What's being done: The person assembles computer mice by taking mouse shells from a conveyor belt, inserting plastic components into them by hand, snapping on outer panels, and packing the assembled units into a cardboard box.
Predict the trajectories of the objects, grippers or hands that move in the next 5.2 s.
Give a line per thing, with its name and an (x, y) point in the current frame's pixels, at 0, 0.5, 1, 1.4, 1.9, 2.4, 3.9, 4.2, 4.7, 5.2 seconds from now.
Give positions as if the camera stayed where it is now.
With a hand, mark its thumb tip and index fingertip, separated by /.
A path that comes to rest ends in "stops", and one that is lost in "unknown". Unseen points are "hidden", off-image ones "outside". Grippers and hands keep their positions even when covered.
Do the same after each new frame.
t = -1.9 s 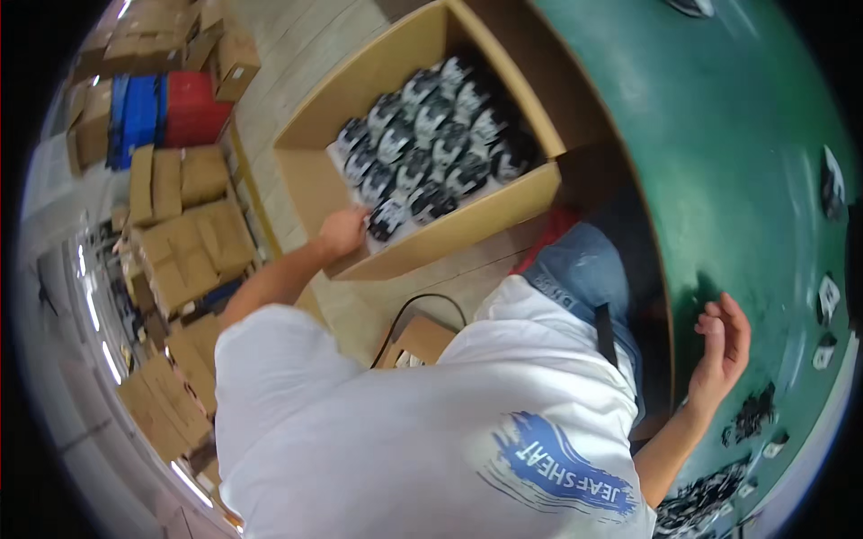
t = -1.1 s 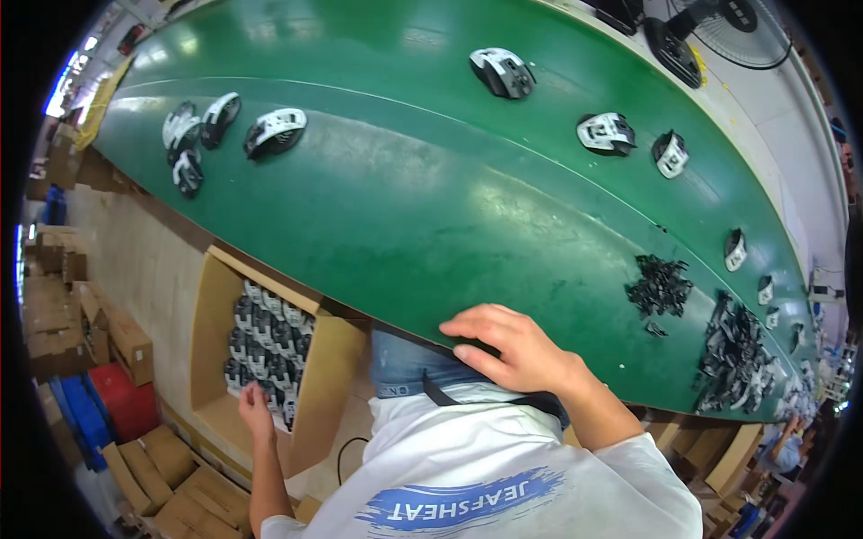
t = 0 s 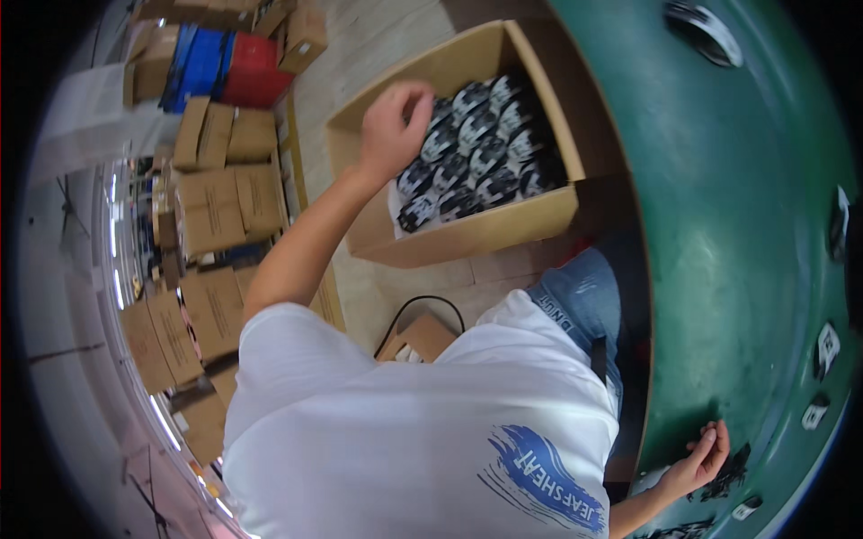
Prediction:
black and white mouse shell: (418, 212) (421, 212) (404, 188) (685, 322) outside outside hidden hidden hidden hidden
black and white mouse shell: (840, 224) (840, 224) (840, 224) (840, 224) (840, 224) (840, 224) (815, 151) (789, 242) (711, 429) (699, 465)
small black plastic insert: (690, 489) (690, 489) (690, 489) (690, 489) (690, 489) (690, 489) (690, 489) (690, 489) (675, 493) (701, 465)
left hand: (427, 98)/(426, 92) (422, 237)/(402, 213) (400, 211)/(397, 205) (627, 263)/(696, 257) (702, 440)/(749, 470) (737, 340)/(769, 320) unknown
right hand: (710, 434)/(717, 421) (727, 383)/(733, 368) (724, 378)/(727, 363) (632, 414)/(709, 354) outside outside (623, 536)/(635, 538) (672, 491)/(683, 495) (674, 491)/(688, 495) (683, 472)/(692, 483)

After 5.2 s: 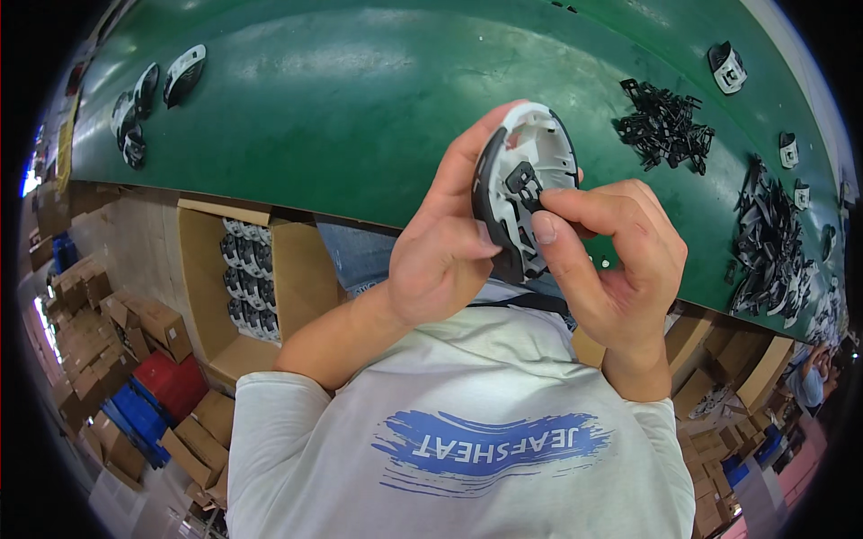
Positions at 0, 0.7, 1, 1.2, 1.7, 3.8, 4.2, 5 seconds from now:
black and white mouse shell: (526, 189) (503, 223) (542, 214) (522, 229) (532, 201) (484, 214) (260, 268) (305, 327)
small black plastic insert: (525, 186) (517, 217) (558, 210) (526, 231) (529, 203) (471, 206) hidden hidden
left hand: (487, 240)/(514, 103) (529, 278)/(464, 118) (493, 256)/(478, 156) (509, 242)/(513, 180) (510, 222)/(501, 166) (399, 209)/(485, 225) (244, 297)/(255, 269) (316, 341)/(291, 331)
right hand: (537, 219)/(555, 209) (557, 234)/(577, 155) (600, 205)/(594, 139) (550, 223)/(534, 169) (544, 224)/(565, 140) (487, 251)/(497, 116) (421, 219)/(387, 137) (469, 144)/(455, 109)

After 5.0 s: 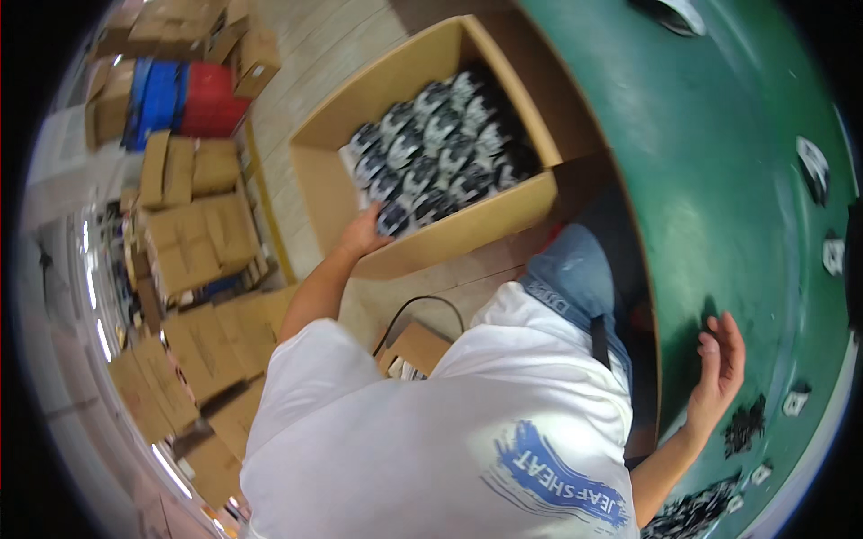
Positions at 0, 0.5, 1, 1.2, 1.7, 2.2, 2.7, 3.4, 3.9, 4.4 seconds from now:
black and white mouse shell: (812, 168) (812, 168) (807, 158) (796, 275) (730, 376) (713, 401) (703, 409) (702, 409) (701, 414) (695, 400)
small black plastic insert: hidden hidden hidden hidden (713, 430) (713, 420) (709, 411) (704, 406) (704, 411) (696, 401)
left hand: (390, 240)/(377, 207) (553, 31)/(555, 5) (799, 162)/(807, 127) (806, 267)/(799, 224) (751, 317)/(749, 359) (740, 360)/(730, 384) (730, 379)/(720, 403) (728, 378)/(718, 400) (723, 383)/(717, 402) (682, 412)/(714, 377)
right hand: (709, 340)/(722, 312) (687, 384)/(707, 362) (689, 438)/(705, 428) (703, 438)/(713, 438) (712, 432)/(722, 431) (707, 429)/(723, 422) (698, 417)/(715, 415) (701, 412)/(715, 415) (696, 418)/(720, 413) (688, 412)/(707, 413)

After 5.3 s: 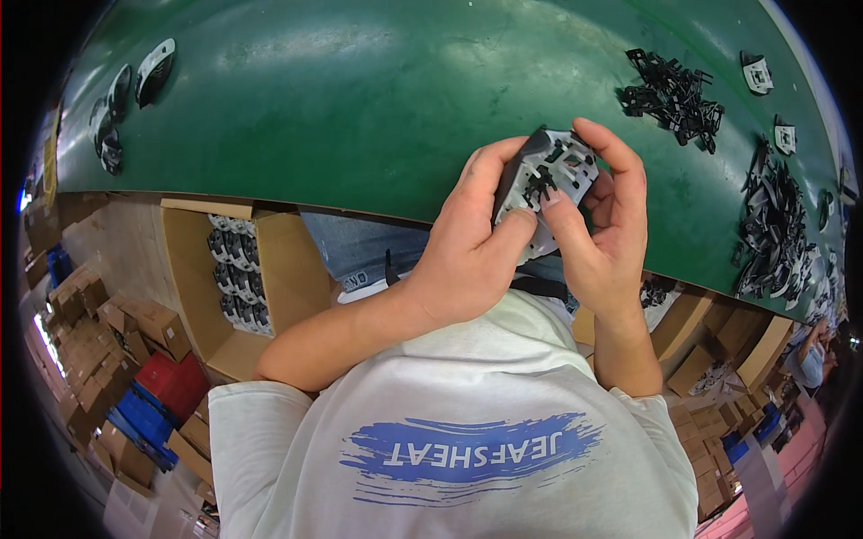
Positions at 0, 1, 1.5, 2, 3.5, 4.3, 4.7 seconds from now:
black and white mouse shell: (546, 186) (548, 190) (539, 186) (524, 187) (463, 204) (236, 328) (208, 219)
small black plastic insert: (539, 185) (542, 190) (535, 188) (520, 186) (471, 199) hidden hidden
left hand: (522, 210)/(531, 146) (520, 215)/(519, 150) (511, 209)/(507, 147) (495, 206)/(491, 146) (396, 207)/(466, 160) (236, 331)/(223, 321) (222, 226)/(195, 223)
right hand: (554, 195)/(575, 129) (564, 186)/(563, 124) (546, 223)/(574, 99) (534, 208)/(564, 104) (491, 245)/(490, 82) (468, 49)/(454, 25) (467, 73)/(453, 54)

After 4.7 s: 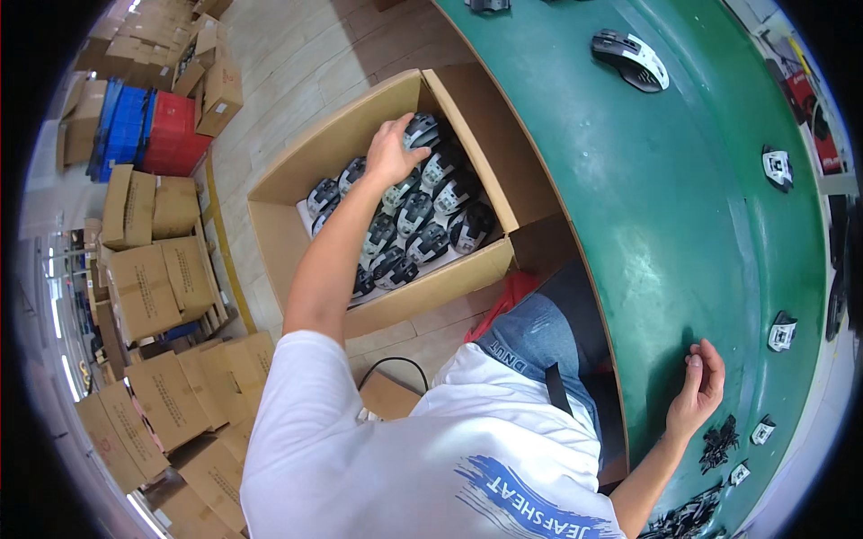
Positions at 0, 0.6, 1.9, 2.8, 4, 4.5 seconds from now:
black and white mouse shell: (777, 167) (777, 167) (688, 360) (678, 429) (672, 437) (669, 437)
small black plastic insert: hidden hidden (706, 432) (678, 455) (673, 438) (672, 435)
left hand: (422, 152)/(406, 114) (391, 111)/(373, 90) (711, 338)/(708, 338) (695, 401)/(694, 418) (691, 416)/(688, 420) (684, 417)/(683, 422)
right hand: (694, 359)/(700, 343) (678, 357)/(686, 344) (699, 433)/(713, 436) (668, 458)/(688, 457) (673, 436)/(681, 442) (669, 439)/(672, 448)

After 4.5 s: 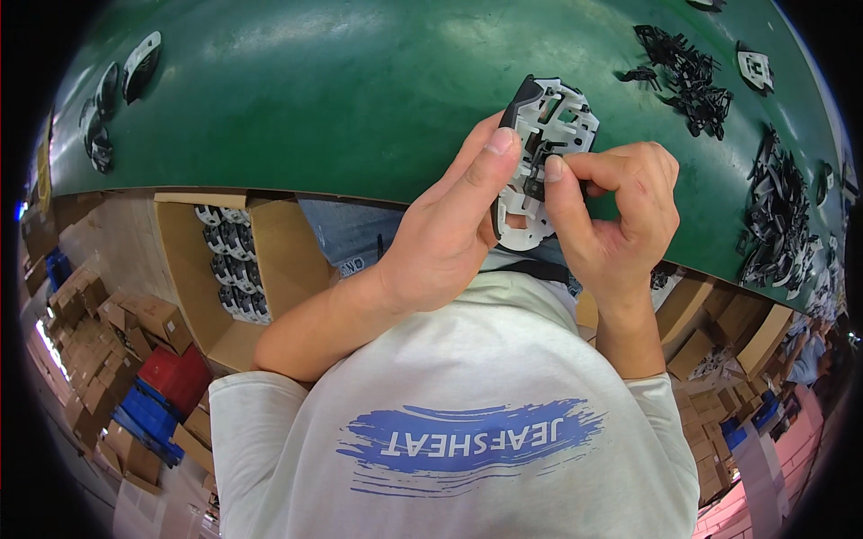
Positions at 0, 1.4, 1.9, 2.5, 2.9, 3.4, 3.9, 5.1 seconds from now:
black and white mouse shell: (542, 162) (528, 164) (534, 166) (548, 170) (557, 152) (523, 148) (342, 226) hidden
small black plastic insert: (542, 156) (526, 157) (532, 163) (543, 165) (547, 152) (528, 141) hidden hidden
left hand: (491, 126)/(550, 119) (503, 202)/(520, 153) (512, 192)/(518, 138) (504, 187)/(508, 121) (519, 176)/(514, 110) (505, 176)/(502, 90) (355, 208)/(426, 138) (193, 227)/(175, 232)
right hand: (550, 164)/(565, 172) (541, 200)/(545, 178) (537, 199)/(582, 124) (543, 197)/(590, 118) (549, 176)/(571, 109) (532, 174)/(529, 90) (445, 210)/(417, 80) (439, 124)/(422, 97)

